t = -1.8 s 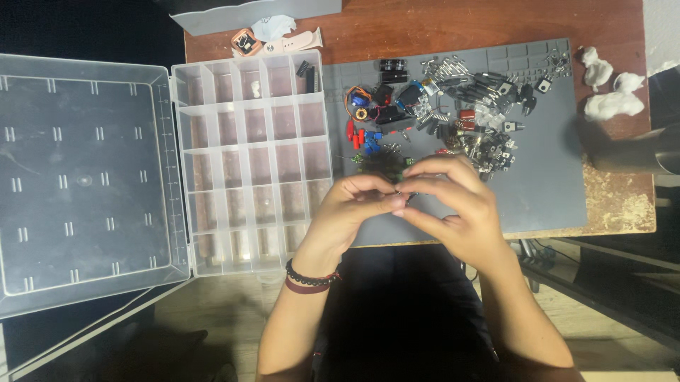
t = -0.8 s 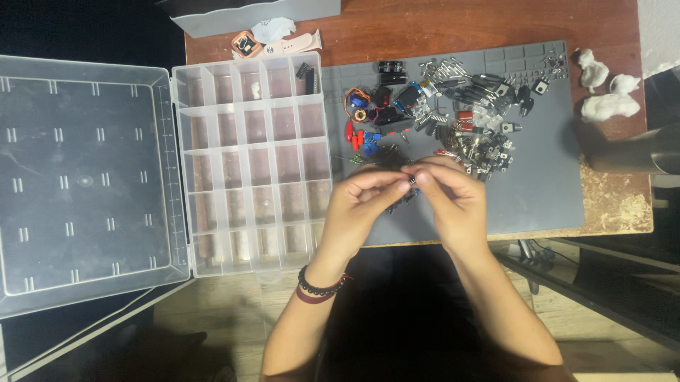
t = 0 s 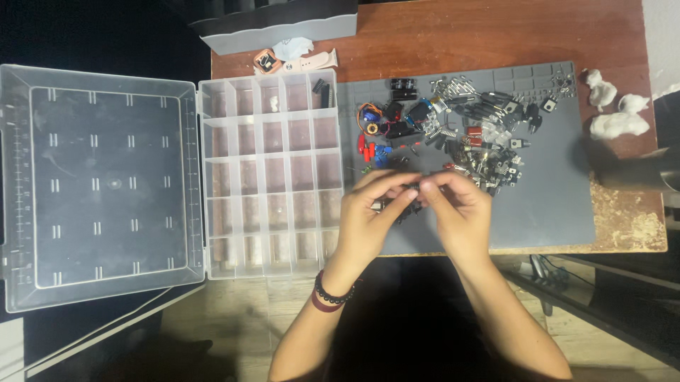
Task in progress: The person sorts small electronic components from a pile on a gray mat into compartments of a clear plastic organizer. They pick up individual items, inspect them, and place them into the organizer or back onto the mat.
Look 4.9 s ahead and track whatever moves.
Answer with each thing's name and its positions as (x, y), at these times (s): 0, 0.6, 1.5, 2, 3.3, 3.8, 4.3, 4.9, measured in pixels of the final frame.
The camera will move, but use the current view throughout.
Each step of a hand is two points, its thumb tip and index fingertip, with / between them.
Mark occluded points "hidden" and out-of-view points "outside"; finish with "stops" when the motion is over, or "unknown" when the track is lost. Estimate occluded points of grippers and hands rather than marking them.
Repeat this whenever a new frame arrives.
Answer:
black IC chip: (415, 187) (370, 144) hidden hidden hidden hidden hidden hidden
black IC chip: hidden hidden (457, 146) (447, 145) (411, 185) (407, 181) (408, 187) (410, 180)
left hand: (415, 192)/(416, 174) (377, 148)/(365, 138) (394, 165)/(391, 148) (408, 202)/(410, 191) (414, 195)/(413, 173) (409, 191)/(407, 172) (412, 197)/(410, 177) (408, 190)/(413, 170)
right hand: (425, 183)/(422, 186) (419, 186)/(414, 192) (464, 162)/(468, 154) (439, 158)/(450, 137) (420, 187)/(413, 171) (407, 193)/(414, 170) (410, 182)/(401, 186) (408, 187)/(402, 174)

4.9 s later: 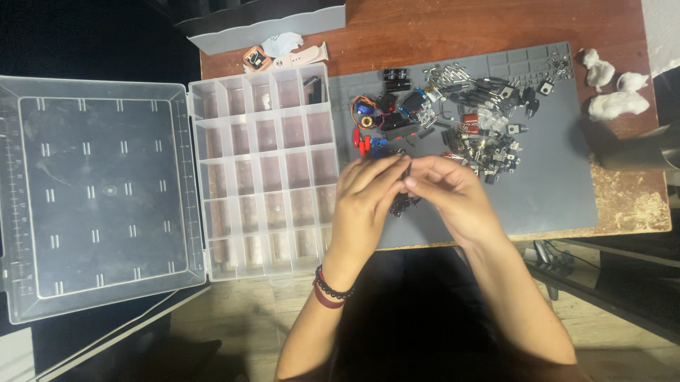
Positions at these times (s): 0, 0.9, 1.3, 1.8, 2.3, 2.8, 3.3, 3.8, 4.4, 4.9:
black IC chip: (407, 172) (395, 178) (405, 169) (406, 175) (388, 175) (392, 174) (391, 175) (322, 93) hidden hidden
left hand: (405, 182)/(409, 161) (390, 173)/(388, 168) (402, 178)/(396, 163) (402, 179)/(401, 165) (391, 181)/(382, 174) (396, 184)/(386, 170) (384, 175)/(388, 165) (320, 98)/(320, 92) (316, 112)/(314, 95) (423, 206)/(428, 198)
right hand: (405, 179)/(399, 166) (400, 184)/(403, 171) (416, 170)/(413, 161) (415, 166)/(410, 164) (393, 179)/(390, 167) (396, 179)/(395, 170) (395, 181)/(393, 172) (425, 177)/(421, 161) (453, 159)/(449, 155) (434, 150)/(433, 138)

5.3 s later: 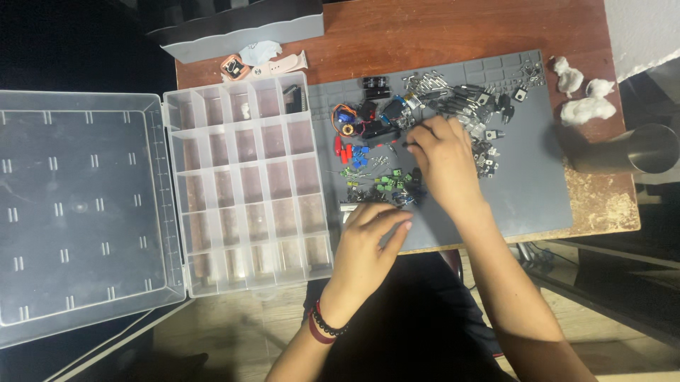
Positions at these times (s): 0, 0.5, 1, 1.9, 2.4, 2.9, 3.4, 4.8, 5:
narrow black IC chip: (407, 145) (406, 145) (412, 142) (387, 172) (385, 176) (387, 181) (384, 179) (399, 179) (398, 182)
left hand: (406, 223)/(412, 215) (401, 216)/(408, 209) (391, 202)/(394, 183) (376, 179)/(378, 171) (380, 183)/(380, 169) (390, 186)/(385, 168) (387, 184)/(387, 171) (399, 187)/(402, 175) (400, 188)/(396, 178)
right hand: (411, 148)/(412, 143) (409, 149)/(410, 147) (417, 147)/(411, 139) (398, 175)/(389, 154) (394, 174)/(387, 169) (395, 176)/(382, 187) (391, 176)/(379, 186) (399, 190)/(398, 184) (401, 185)/(397, 182)

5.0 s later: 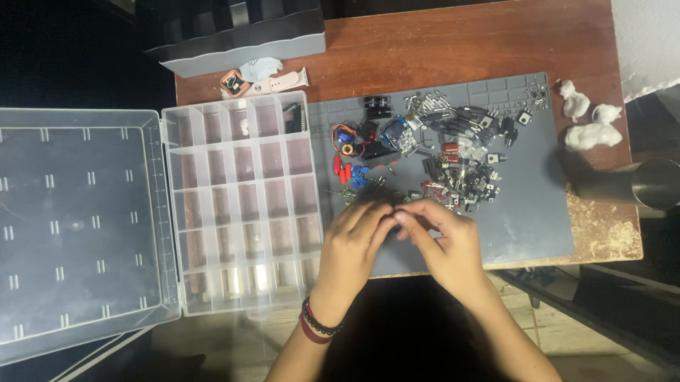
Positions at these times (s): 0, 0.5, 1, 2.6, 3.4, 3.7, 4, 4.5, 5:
narrow black IC chip: (395, 211) (386, 220) (383, 220) hidden hidden hidden hidden hidden hidden
black IC socket with pins: (428, 166) (428, 166) (428, 166) (428, 166) (435, 168) (436, 174) (432, 171) (398, 191) (389, 195)
left hand: (397, 218)/(393, 208) (390, 225)/(383, 215) (374, 224)/(377, 217) (275, 129)/(280, 126) (345, 168)/(342, 154) (374, 188)/(373, 174) (386, 194)/(388, 175) (395, 203)/(393, 187) (381, 203)/(385, 185)
right hand: (398, 215)/(394, 211) (393, 224)/(384, 215) (389, 220)/(382, 211) (494, 183)/(517, 184) (431, 175)/(433, 162) (426, 177)/(428, 166) (420, 172)/(424, 159) (404, 190)/(405, 181) (399, 194)/(394, 189)

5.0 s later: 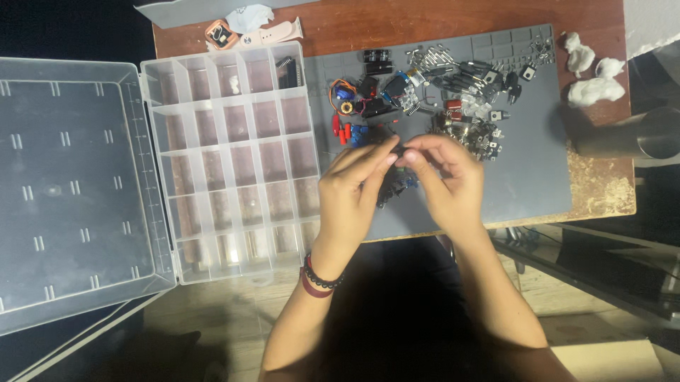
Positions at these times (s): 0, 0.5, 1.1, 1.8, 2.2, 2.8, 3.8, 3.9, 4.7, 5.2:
black IC socket with pins: (398, 152) (407, 162) (400, 156) (397, 162) (393, 175) (376, 172) (386, 171) (386, 171) (386, 175) (391, 180)
left hand: (391, 158)/(397, 139) (405, 170)/(403, 154) (396, 158)/(399, 148) (400, 169)/(388, 154) (392, 177)/(389, 160) (379, 167)/(380, 158) (380, 169)/(385, 157) (381, 170)/(387, 158) (383, 174)/(387, 164) (390, 185)/(385, 166)
right hand: (408, 151)/(402, 146) (415, 159)/(401, 162) (402, 165)/(388, 166) (394, 168)/(397, 151) (391, 176)/(392, 161) (374, 180)/(378, 162) (385, 178)/(385, 160) (386, 178)/(388, 158) (388, 183)/(385, 165) (393, 190)/(391, 169)

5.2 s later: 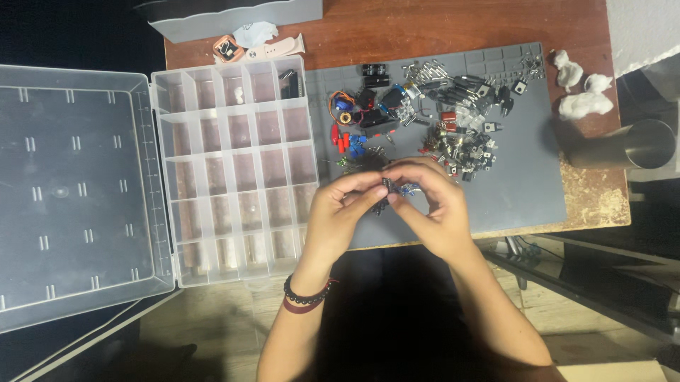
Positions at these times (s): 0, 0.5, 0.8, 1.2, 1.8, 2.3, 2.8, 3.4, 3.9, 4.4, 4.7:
black IC socket with pins: (387, 185) (387, 182) (384, 184) (378, 189) (384, 189) (382, 187) (376, 192) (342, 180) (276, 74) (288, 71) (288, 71)
left hand: (386, 190)/(382, 172) (389, 190)/(385, 175) (384, 188)/(383, 175) (377, 177)/(376, 159) (388, 189)/(384, 164) (382, 185)/(352, 147) (379, 195)/(377, 169) (345, 176)/(347, 164) (277, 87)/(278, 76) (292, 90)/(290, 76) (343, 144)/(336, 128)
right hand: (389, 194)/(387, 174) (393, 184)/(389, 177) (392, 180)/(387, 177) (379, 193)/(381, 190) (381, 191)/(386, 180) (382, 193)/(384, 181) (387, 185)/(380, 183) (398, 186)/(394, 184) (415, 164)/(413, 165) (418, 141)/(420, 140) (408, 127)/(423, 114)

